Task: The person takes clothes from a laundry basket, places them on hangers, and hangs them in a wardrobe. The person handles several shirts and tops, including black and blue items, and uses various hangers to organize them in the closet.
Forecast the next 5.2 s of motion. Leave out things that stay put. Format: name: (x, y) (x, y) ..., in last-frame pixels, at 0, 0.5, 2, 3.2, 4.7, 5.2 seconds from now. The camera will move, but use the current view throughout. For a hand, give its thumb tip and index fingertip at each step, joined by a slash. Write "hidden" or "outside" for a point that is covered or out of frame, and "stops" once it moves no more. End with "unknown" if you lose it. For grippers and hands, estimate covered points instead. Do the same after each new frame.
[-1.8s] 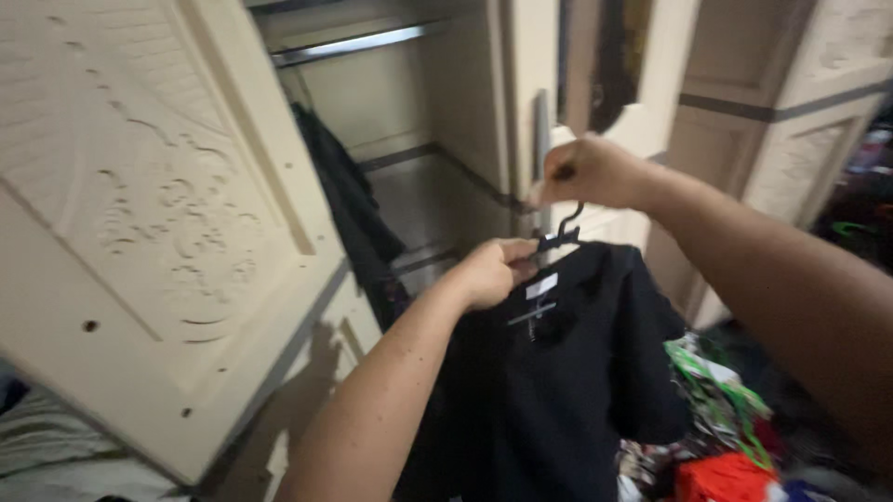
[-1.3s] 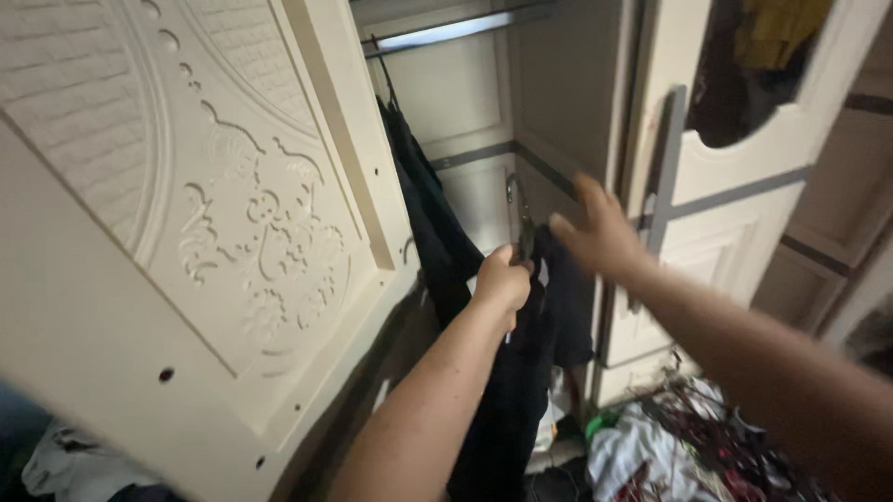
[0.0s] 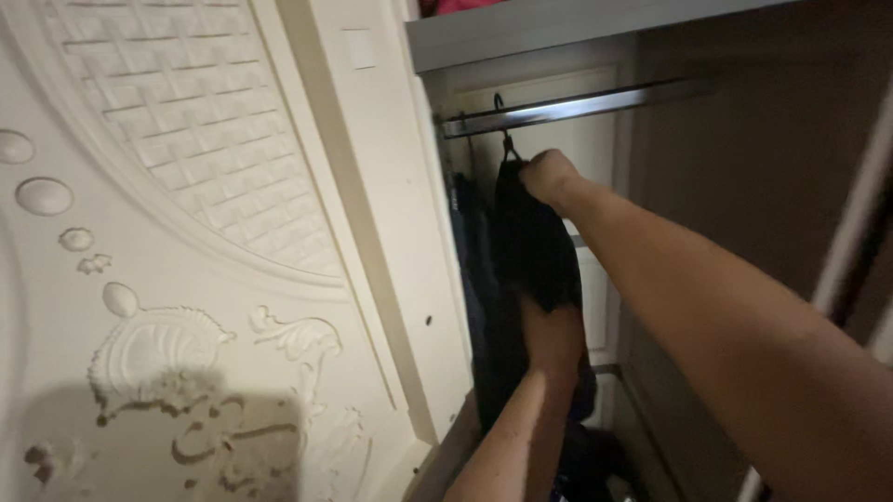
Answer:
black T-shirt with white neck label: (537, 272) (534, 263) (553, 374) (534, 313) hidden hidden
black plastic hanger: (509, 146) (501, 134) (510, 182) (519, 171) hidden hidden
left hand: (561, 311)/(512, 287) (553, 306)/(508, 273) (572, 351)/(512, 296) (670, 267)/(638, 245) outside outside
right hand: (527, 181)/(533, 183) (519, 158)/(522, 160) (521, 222)/(504, 230) (651, 415)/(648, 419) outside outside

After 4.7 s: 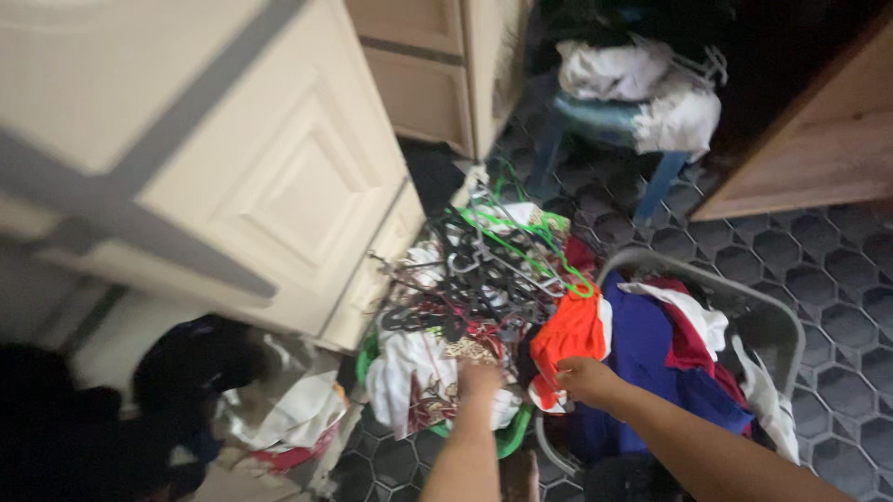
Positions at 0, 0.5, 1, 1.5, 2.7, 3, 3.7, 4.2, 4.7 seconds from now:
red wire hanger: (474, 339) (474, 339) (474, 386) (684, 315) (891, 433) (870, 418) (855, 391) (829, 308) outside
black wide-neck top: hidden hidden hidden hidden (693, 290) (684, 311) (720, 327) (772, 312) outside
left hand: (501, 361)/(478, 351) (438, 352)/(415, 355) (442, 343)/(444, 338) (613, 316)/(614, 306) (689, 370)/(681, 334) (680, 353)/(673, 333) (698, 343)/(700, 312) (785, 246)/(788, 244) outside
right hand: (558, 377)/(559, 382) (541, 390)/(538, 387) (508, 370)/(504, 366) (693, 338)/(675, 337) outside (875, 416)/(873, 429) (843, 382)/(832, 389) (844, 357)/(817, 323) outside

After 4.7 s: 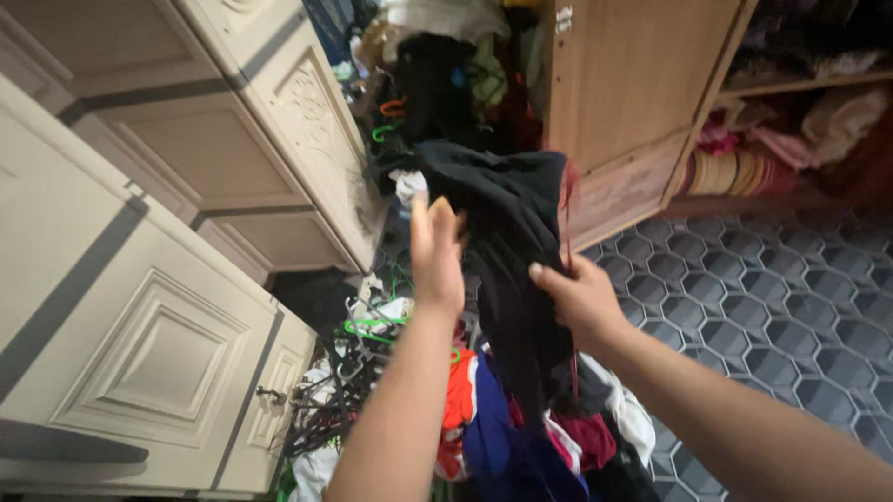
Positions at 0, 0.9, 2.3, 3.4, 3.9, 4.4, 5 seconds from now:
red wire hanger: (569, 272) (686, 138) (696, 159) (666, 236) (623, 253) (595, 270) (521, 215)
black wide-neck top: (509, 258) (504, 275) (501, 336) (479, 320) (457, 335) (450, 348) (451, 339)
left hand: (453, 216)/(431, 192) (331, 212)/(355, 220) (375, 297)/(390, 286) (435, 184)/(439, 176) (406, 191)/(419, 187) (385, 190)/(395, 183) (449, 225)/(459, 191)
right hand: (534, 271)/(539, 272) (641, 116)/(650, 136) (643, 135)/(644, 135) (701, 222)/(692, 201) (651, 247)/(635, 235) (619, 245)/(601, 246) (528, 198)/(513, 198)

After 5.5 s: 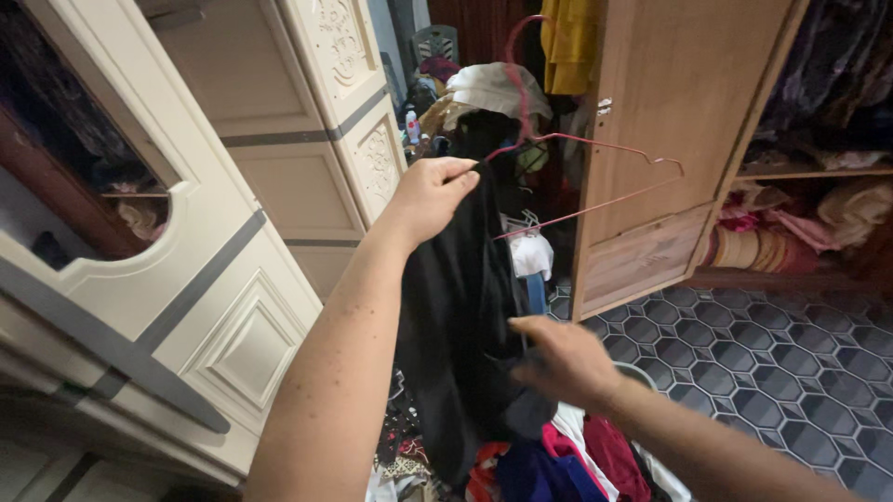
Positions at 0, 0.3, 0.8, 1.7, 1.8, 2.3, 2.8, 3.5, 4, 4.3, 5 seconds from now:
red wire hanger: (537, 167) (500, 229) (486, 244) (482, 270) (487, 272) (460, 277) (497, 294) (479, 233) (488, 233) (472, 248) (460, 279)
black wide-neck top: (460, 321) (454, 352) (456, 389) (470, 377) (479, 383) (477, 375) (495, 371) (466, 371) (466, 372) (460, 368) (472, 370)
left hand: (474, 178)/(476, 168) (439, 230)/(442, 217) (424, 246)/(429, 234) (418, 265)/(434, 261) (425, 274)/(438, 269) (406, 288)/(420, 286) (444, 306)/(452, 298) (420, 280)/(413, 233) (443, 245)/(454, 228) (425, 258)/(438, 246) (412, 297)/(431, 290)
right hand: (517, 367)/(515, 313) (551, 378)/(563, 367) (552, 369)/(550, 382) (625, 344)/(616, 334) (624, 325)/(619, 310) (621, 301)/(610, 288) (568, 231)/(552, 215) (573, 228)/(571, 227) (527, 299)/(569, 273) (574, 307)/(576, 284) (614, 271)/(623, 281)

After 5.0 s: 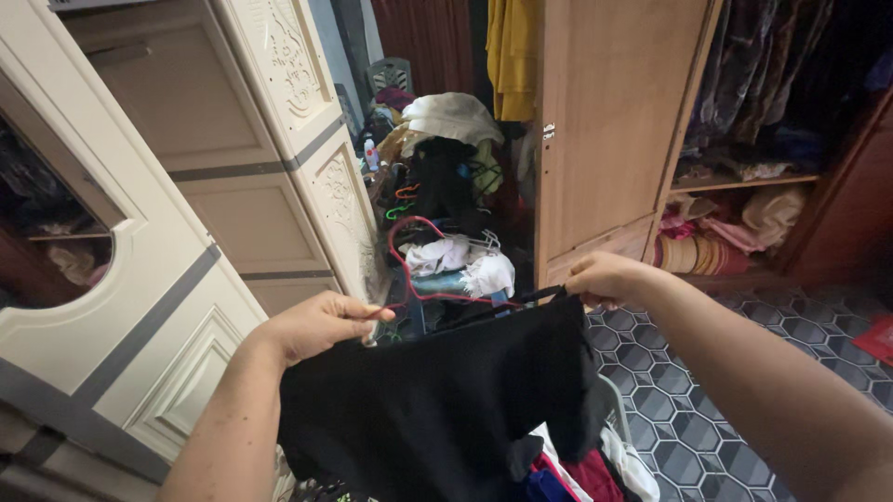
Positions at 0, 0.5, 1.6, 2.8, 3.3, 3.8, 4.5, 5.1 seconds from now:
red wire hanger: (421, 307) (437, 285) (416, 235) (317, 266) (370, 266) (405, 234) (535, 206) (538, 200)
black wide-neck top: (440, 397) (453, 393) (448, 369) (408, 412) (365, 417) (441, 389) (543, 353) (545, 341)
left hand: (375, 329)/(393, 320) (392, 312)/(412, 304) (399, 231)/(415, 228) (333, 215)/(322, 243) (325, 276)/(344, 260) (335, 234)/(350, 208) (420, 253)/(417, 296) (443, 253)/(437, 263)
right hand: (569, 287)/(577, 296) (509, 260)/(497, 254) (536, 231)/(526, 217) (363, 297)/(356, 291) (375, 219)/(362, 175) (415, 199)/(404, 205) (553, 164)/(543, 167) (551, 157)/(553, 169)

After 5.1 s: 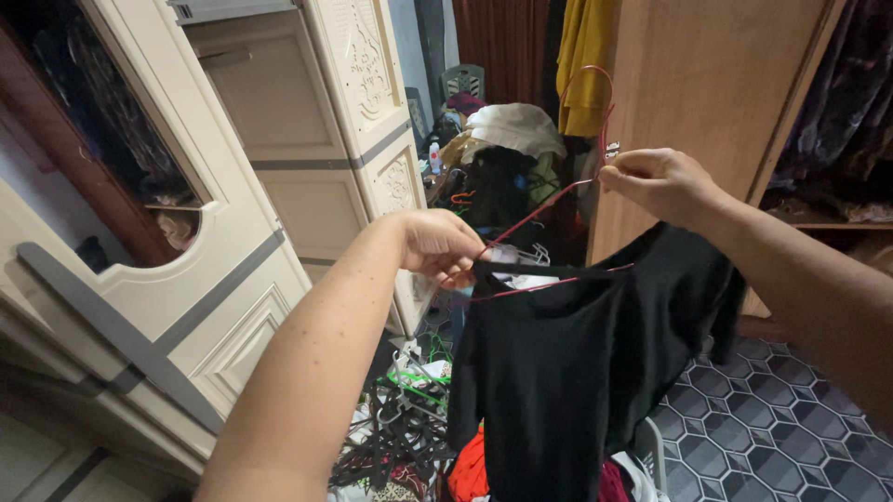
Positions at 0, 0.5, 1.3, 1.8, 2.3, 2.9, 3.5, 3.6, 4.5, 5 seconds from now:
red wire hanger: (589, 216) (554, 240) (566, 233) (538, 240) (556, 213) (484, 174) (449, 154) (431, 152) (216, 285) outside
black wide-neck top: (579, 356) (568, 378) (564, 355) (535, 348) (526, 354) (493, 347) (500, 302) (482, 310) (354, 443) outside
left hand: (489, 256)/(481, 265) (492, 284)/(470, 288) (412, 236)/(420, 232) (456, 214)/(460, 210) (380, 275)/(389, 248) (449, 161)/(461, 160) (398, 153)/(417, 147) (386, 150)/(407, 144) (107, 418)/(139, 395) outside
right hand: (608, 174)/(609, 187) (554, 201)/(559, 205) (580, 199)/(581, 209) (535, 232)/(547, 232) (561, 177)/(569, 185) (566, 204)/(569, 142) (641, 137)/(625, 129) (617, 143)/(601, 141) (338, 206)/(349, 205) outside

